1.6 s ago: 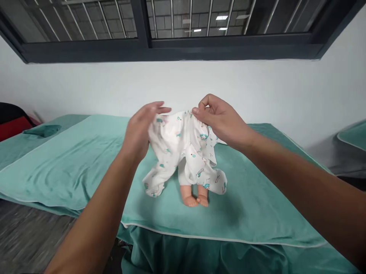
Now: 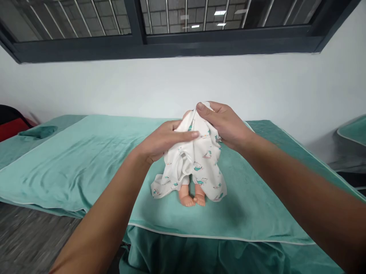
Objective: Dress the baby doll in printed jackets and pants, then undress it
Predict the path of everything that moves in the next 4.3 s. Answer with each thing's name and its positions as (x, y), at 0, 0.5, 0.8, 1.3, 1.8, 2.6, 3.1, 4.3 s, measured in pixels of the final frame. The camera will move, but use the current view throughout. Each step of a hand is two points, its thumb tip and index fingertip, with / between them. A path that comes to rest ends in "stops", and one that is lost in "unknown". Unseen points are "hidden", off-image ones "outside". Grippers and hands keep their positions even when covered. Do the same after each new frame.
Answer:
white printed baby pants: (192, 155) (190, 158) (186, 153) (191, 147) (197, 153) (195, 207) (197, 191) (196, 162)
baby doll: (189, 183) (189, 183) (189, 183) (189, 183) (189, 183) (189, 183) (189, 183) (195, 146)
left hand: (197, 126)/(197, 127) (200, 140)/(202, 139) (189, 122)/(194, 122) (185, 131)/(192, 125) (197, 141)/(203, 138) (199, 192)/(202, 189) (202, 169)/(200, 172) (198, 146)/(197, 143)
right hand: (198, 102)/(201, 119) (199, 109)/(194, 119) (193, 124)/(188, 132) (203, 114)/(188, 127) (209, 114)/(196, 121) (205, 188)/(200, 189) (208, 171)/(210, 173) unknown

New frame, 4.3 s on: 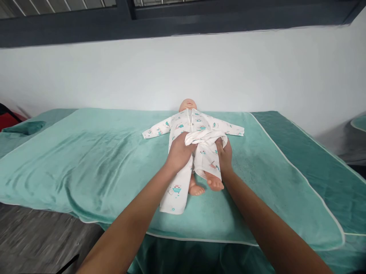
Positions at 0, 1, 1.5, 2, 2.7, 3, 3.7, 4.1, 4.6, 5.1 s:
white printed baby pants: (196, 160) (188, 163) (187, 165) (189, 162) (188, 161) (186, 161) (204, 179) (202, 187) (197, 195) (194, 188)
left hand: (197, 142)/(197, 139) (181, 148)/(184, 145) (180, 150)/(182, 148) (185, 155)/(186, 150) (181, 150)/(184, 146) (177, 148)/(181, 144) (204, 181)/(196, 170) (199, 196)/(196, 192) (186, 202)/(186, 206) (179, 189)/(179, 192)

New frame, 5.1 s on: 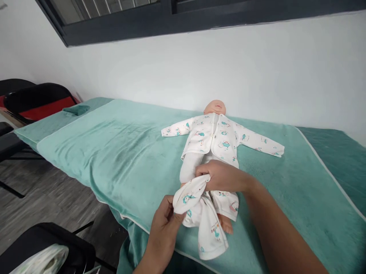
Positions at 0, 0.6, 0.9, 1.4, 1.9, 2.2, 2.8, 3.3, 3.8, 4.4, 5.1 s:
white printed baby pants: (205, 208) (202, 205) (196, 194) (200, 181) (202, 181) (206, 182) stops
white printed baby jacket: (213, 137) (213, 137) (213, 137) (213, 137) (213, 137) (215, 131) (217, 131) (213, 137) stops
left hand: (187, 204)/(186, 206) (183, 193)/(186, 186) (178, 171)/(180, 172) (186, 150)/(187, 150) (176, 142)/(181, 144) (200, 151)/(203, 144) (205, 148)/(207, 144) (169, 130)/(171, 133) (160, 135)/(159, 135) (176, 127)/(174, 128) (174, 125)/(174, 124)
right hand: (197, 188)/(204, 186) (194, 189)/(199, 182) (196, 185)/(195, 179) (205, 166)/(203, 166) (206, 160)/(206, 159) (222, 151)/(224, 148) (217, 147)/(221, 152) (261, 145)/(266, 145) (282, 169)/(282, 162) (258, 159)/(254, 154) (241, 159)/(241, 150)

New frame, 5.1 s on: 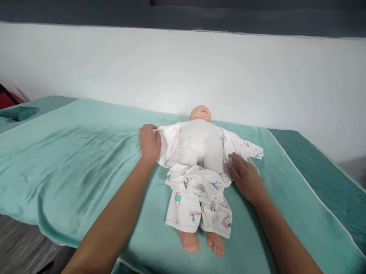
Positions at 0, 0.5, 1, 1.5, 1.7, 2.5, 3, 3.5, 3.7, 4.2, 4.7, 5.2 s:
left hand: (158, 132)/(158, 130) (173, 164)/(173, 168) (175, 161)/(172, 168) (178, 175)/(179, 172) (178, 183)/(178, 180) (177, 175)/(175, 174) (174, 176)/(175, 171) (181, 186)/(185, 179) (183, 190)/(190, 175) (183, 175)/(188, 178) (183, 180)/(182, 179) (175, 158)/(173, 159)
right hand: (229, 165)/(228, 155) (249, 172)/(242, 160) (245, 179)/(237, 180) (222, 178)/(223, 178) (219, 188)/(223, 183) (222, 180)/(227, 182) (224, 164)/(228, 168) (219, 156)/(223, 158) (219, 157)/(222, 158) (218, 157)/(221, 158) (218, 159)/(220, 161) (219, 167)/(221, 170)

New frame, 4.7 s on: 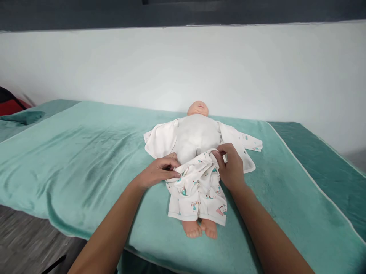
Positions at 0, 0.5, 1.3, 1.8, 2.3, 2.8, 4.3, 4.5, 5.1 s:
white printed baby pants: (198, 188) (195, 184) (194, 183) (198, 181) (195, 179) (196, 172) stops
left hand: (181, 172)/(180, 171) (172, 151)/(171, 153) (175, 161)/(174, 154) (176, 163)/(176, 152) (172, 148)/(171, 146) (173, 130)/(172, 130) (182, 143)/(183, 140) (183, 139)/(185, 141) (181, 140)/(183, 135)
right hand: (214, 150)/(217, 153) (215, 158)/(218, 161) (214, 166)/(215, 164) (218, 153)/(222, 152) (216, 151)/(212, 154) unknown

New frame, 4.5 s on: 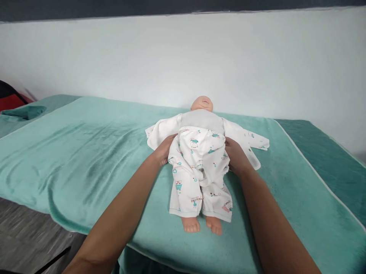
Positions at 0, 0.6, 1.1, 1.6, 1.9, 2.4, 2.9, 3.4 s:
left hand: (187, 137)/(188, 138) (185, 137)/(186, 132) (181, 136)/(182, 130) (179, 131)/(179, 132) (179, 134)/(180, 134) (178, 133)/(178, 131) (178, 127)/(178, 127) (188, 132)/(186, 131)
right hand: (214, 145)/(212, 141) (216, 140)/(213, 138) (219, 143)/(217, 141) (221, 142)/(222, 137) (218, 142)/(222, 137) (219, 137)/(220, 133) (214, 141)/(218, 135) (213, 132)/(217, 133)

